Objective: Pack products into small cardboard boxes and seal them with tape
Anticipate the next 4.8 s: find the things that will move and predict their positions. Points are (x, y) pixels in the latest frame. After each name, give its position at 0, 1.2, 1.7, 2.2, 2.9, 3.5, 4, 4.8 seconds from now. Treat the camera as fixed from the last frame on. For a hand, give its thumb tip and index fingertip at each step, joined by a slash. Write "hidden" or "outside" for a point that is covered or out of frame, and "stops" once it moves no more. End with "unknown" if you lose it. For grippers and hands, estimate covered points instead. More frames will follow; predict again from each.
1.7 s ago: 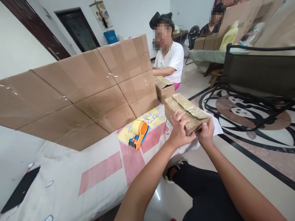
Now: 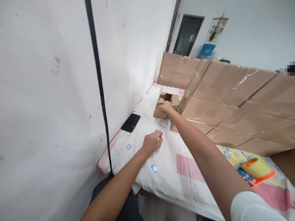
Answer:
small cardboard box with torn flaps: hidden (226, 171) (229, 175) (237, 196) (277, 197) (272, 200) (273, 214) (246, 190)
pink pack of wet wipes: hidden (159, 109) (165, 113) (197, 128) outside (257, 181) outside (217, 167)
left hand: (159, 136)/(162, 136) (157, 113)/(154, 113) (157, 105)/(155, 110) unknown

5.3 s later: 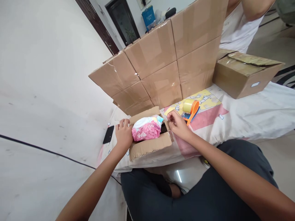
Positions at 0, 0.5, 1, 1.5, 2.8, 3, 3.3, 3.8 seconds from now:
orange tape dispenser with tape roll: (190, 110) (190, 110) (190, 110) (190, 110) (186, 113) (184, 114) (194, 118) (204, 105)
left hand: (132, 127)/(133, 128) (139, 132)/(137, 131) (126, 129)/(124, 123) (127, 133)/(129, 127) (133, 155)/(139, 151) (163, 151)/(166, 146) (193, 127)/(191, 130) (202, 152)/(194, 162)
right hand: (171, 123)/(169, 120) (171, 124)/(168, 122) (165, 124)/(161, 124) (166, 123)/(162, 111) (183, 110)/(185, 108) (180, 112)/(182, 113) (198, 115)/(196, 122) (215, 93)/(205, 103)

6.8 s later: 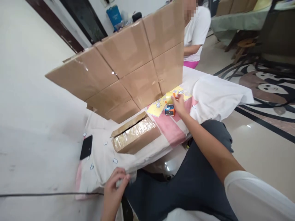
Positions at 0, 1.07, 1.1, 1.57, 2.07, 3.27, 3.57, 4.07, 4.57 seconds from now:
orange tape dispenser with tape roll: (171, 104) (166, 109) stops
strip of clear tape: hidden (141, 164) (140, 165) (131, 193) (134, 197) (141, 147) (146, 160) (146, 165) (144, 163)
left hand: (129, 175)/(126, 184) (131, 180)/(132, 188) (131, 181)/(132, 190) (123, 200)/(124, 209) (122, 207)/(121, 217) (147, 163)/(146, 159) (144, 161)/(144, 159) (133, 163)/(132, 160) (137, 157)/(133, 153)
right hand: (175, 95)/(180, 94) (146, 169)/(149, 144) (146, 167)/(150, 144) (139, 182)/(136, 173) (147, 180)/(146, 174) unknown

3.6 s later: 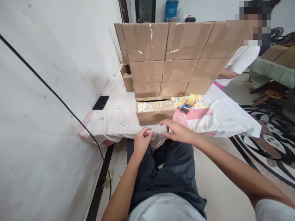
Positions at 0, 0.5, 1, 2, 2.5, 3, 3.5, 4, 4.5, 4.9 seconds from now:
strip of clear tape: (157, 131) (156, 133) (157, 130) (159, 111) (160, 110) (157, 108) (155, 108) (155, 107) (156, 99) (157, 103)
left hand: (154, 131)/(152, 131) (147, 127)/(144, 126) (152, 124)/(149, 121) (157, 119)/(156, 120) (156, 118)/(156, 118) (154, 116)/(152, 115) (152, 116)/(150, 111) stops
right hand: (163, 134)/(159, 126) (163, 144)/(166, 146) (160, 137)/(162, 138) (166, 92)/(161, 97) (167, 88)/(161, 90) (166, 89)/(159, 92) (162, 92)/(155, 95) (165, 87)/(160, 92) (158, 74)/(154, 77) (159, 91)/(160, 93)

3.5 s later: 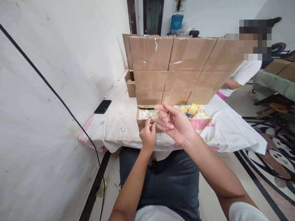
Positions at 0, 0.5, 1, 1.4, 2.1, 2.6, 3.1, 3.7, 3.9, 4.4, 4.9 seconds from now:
small cardboard box with torn flaps: (152, 118) (152, 118) (152, 118) (152, 118) (157, 119) (156, 118) (157, 118) (157, 120) (156, 125) (155, 135) (167, 137)
strip of clear tape: (156, 117) (156, 116) (158, 108) (158, 111) (158, 111) (157, 114) (160, 112) (157, 117) (156, 125) (151, 144) (152, 151)
left hand: (153, 124)/(151, 118) (153, 125)/(151, 119) (153, 124)/(153, 119) (153, 126)/(153, 119) (153, 126)/(153, 120) (153, 126)/(153, 120) (153, 126)/(153, 120) (151, 128)/(151, 123) (146, 136)/(148, 131) (142, 148)/(144, 146) (155, 138)/(155, 132)
right hand: (164, 103)/(157, 107) (167, 98)/(162, 103) (161, 84)/(157, 86) (161, 99)/(162, 101) (157, 106)/(157, 105) (164, 111)/(157, 113) (165, 106)/(161, 108) (165, 111)/(162, 112) (163, 124)/(158, 122) (165, 137)/(164, 120) (164, 143)/(169, 125)

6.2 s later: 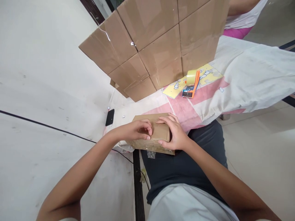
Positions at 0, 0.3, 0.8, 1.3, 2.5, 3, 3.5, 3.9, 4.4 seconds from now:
small cardboard box with torn flaps: (153, 133) (154, 132) (153, 132) (154, 131) (153, 131) (152, 128) (153, 129) (149, 127) (148, 125)
strip of clear tape: (151, 148) (151, 147) (151, 146) (151, 145) (151, 145) (149, 140) (149, 141) (146, 131) (145, 123)
left hand: (152, 137)/(151, 136) (152, 134)/(150, 133) (154, 140)/(157, 132) (155, 139)/(155, 131) (153, 129)/(150, 134) (137, 124)/(137, 126) (146, 127)/(148, 129) (134, 132)/(138, 134) (109, 142)/(112, 143)
right hand: (158, 141)/(158, 119) (158, 137)/(158, 116) (157, 138)/(158, 116) (158, 138)/(158, 116) (159, 138)/(158, 118) (159, 129)/(160, 113) (159, 128)/(160, 113) (160, 117)/(161, 107) (162, 111)/(162, 104)

